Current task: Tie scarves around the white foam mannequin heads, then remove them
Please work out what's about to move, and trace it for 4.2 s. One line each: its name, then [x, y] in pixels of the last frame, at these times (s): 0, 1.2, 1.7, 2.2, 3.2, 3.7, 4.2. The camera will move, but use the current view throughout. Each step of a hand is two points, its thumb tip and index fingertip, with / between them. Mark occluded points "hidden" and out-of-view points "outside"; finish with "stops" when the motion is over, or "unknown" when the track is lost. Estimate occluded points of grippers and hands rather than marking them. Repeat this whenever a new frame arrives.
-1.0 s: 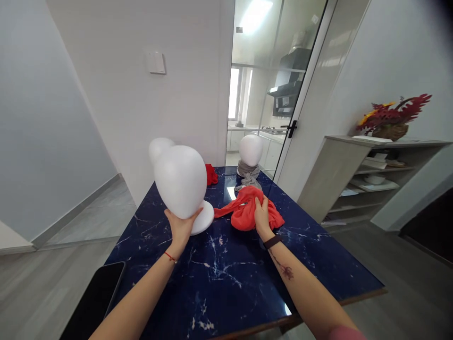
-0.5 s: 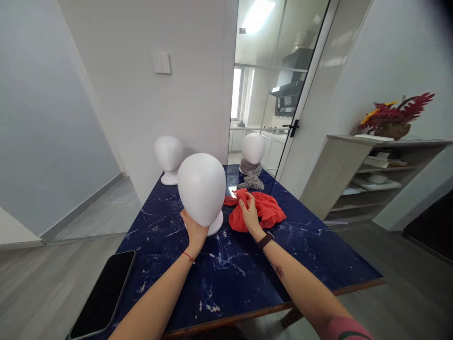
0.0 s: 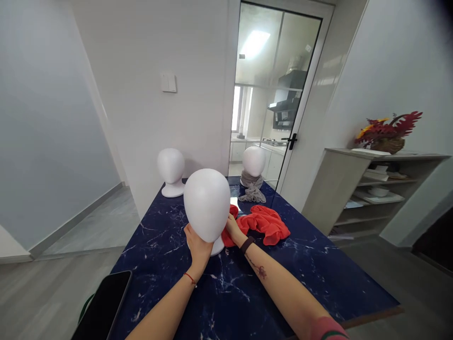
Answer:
coral orange scarf: [259, 225] hidden hidden [251, 224] [241, 203] [241, 223] [224, 277]
left hand: [214, 231]/[198, 218] [204, 240]/[201, 222] unknown

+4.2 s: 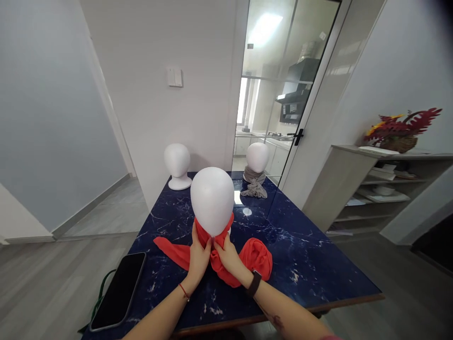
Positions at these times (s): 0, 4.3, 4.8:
coral orange scarf: [225, 262] [197, 231] [196, 246]
left hand: [211, 235]/[194, 221] [208, 235]/[207, 241] unknown
right hand: [215, 241]/[217, 229] [200, 166]/[201, 170] [240, 182]/[235, 183]

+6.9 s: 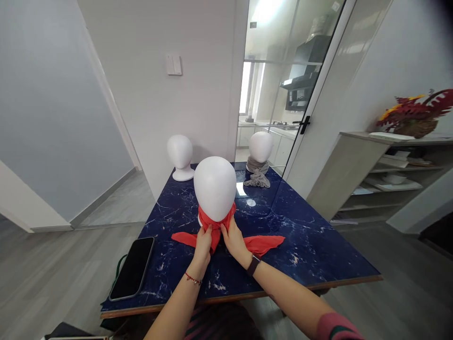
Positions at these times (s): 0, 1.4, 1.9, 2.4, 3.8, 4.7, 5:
coral orange scarf: [216, 230] [216, 238] [221, 244] [222, 244] [222, 235] [220, 236] [220, 231]
left hand: [212, 223]/[214, 221] [213, 245]/[217, 247] [225, 242]/[226, 243] [217, 248]/[214, 234] [217, 243]/[220, 233] [221, 231]/[225, 230] [219, 244]/[228, 232]
right hand: [224, 225]/[228, 211] [227, 254]/[221, 239] [229, 252]/[221, 248] [235, 249]/[236, 247] [228, 228]/[228, 225] [228, 220]/[227, 222] [230, 221]/[230, 222]

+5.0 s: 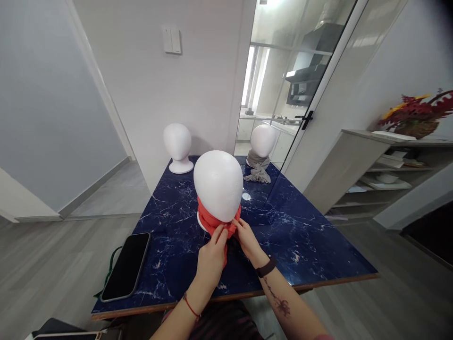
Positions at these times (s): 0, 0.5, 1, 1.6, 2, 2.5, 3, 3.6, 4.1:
coral orange scarf: [221, 229] [223, 231] [220, 232] [213, 234] [219, 236] [220, 246] [218, 246] stops
left hand: [220, 242]/[229, 230] [220, 235]/[224, 227] [215, 236]/[212, 225] [207, 241]/[205, 243] [215, 235]/[217, 238] [215, 231]/[217, 234] [203, 226]/[208, 231] [193, 200]/[193, 193] [194, 203]/[199, 198]
right hand: [232, 218]/[231, 219] [230, 234]/[227, 233] [247, 220]/[247, 220] [249, 205]/[250, 207] [218, 267]/[214, 266] [226, 232]/[225, 235] [234, 234]/[230, 239] [240, 200]/[237, 196] [237, 209]/[233, 204]

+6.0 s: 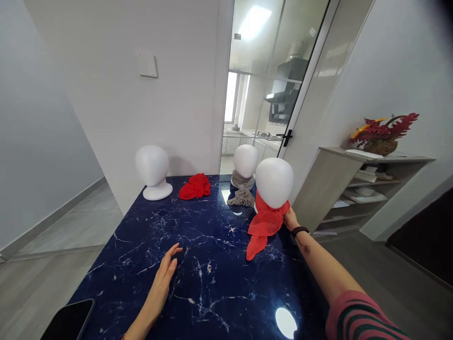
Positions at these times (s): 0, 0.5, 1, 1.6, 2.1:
coral orange scarf: [266, 222] [264, 223] [262, 221] [258, 217] [258, 217]
left hand: [174, 259]/[177, 244] [171, 259]/[174, 244] [172, 258]/[175, 245] [182, 270]/[191, 253] [176, 269]/[186, 250]
right hand: [281, 202]/[279, 200] [283, 211]/[283, 209] [289, 213]/[287, 210] [200, 210]/[199, 200] [191, 205]/[193, 203]

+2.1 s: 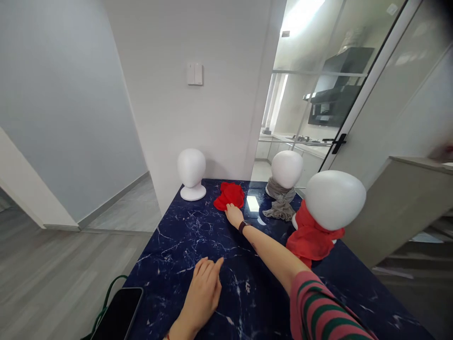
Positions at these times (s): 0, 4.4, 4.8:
white foam mannequin head: [192, 172] hidden [223, 233]
bright red scarf: [229, 195] [336, 328] outside
right hand: [226, 210]/[227, 208] [406, 264]/[383, 255] outside

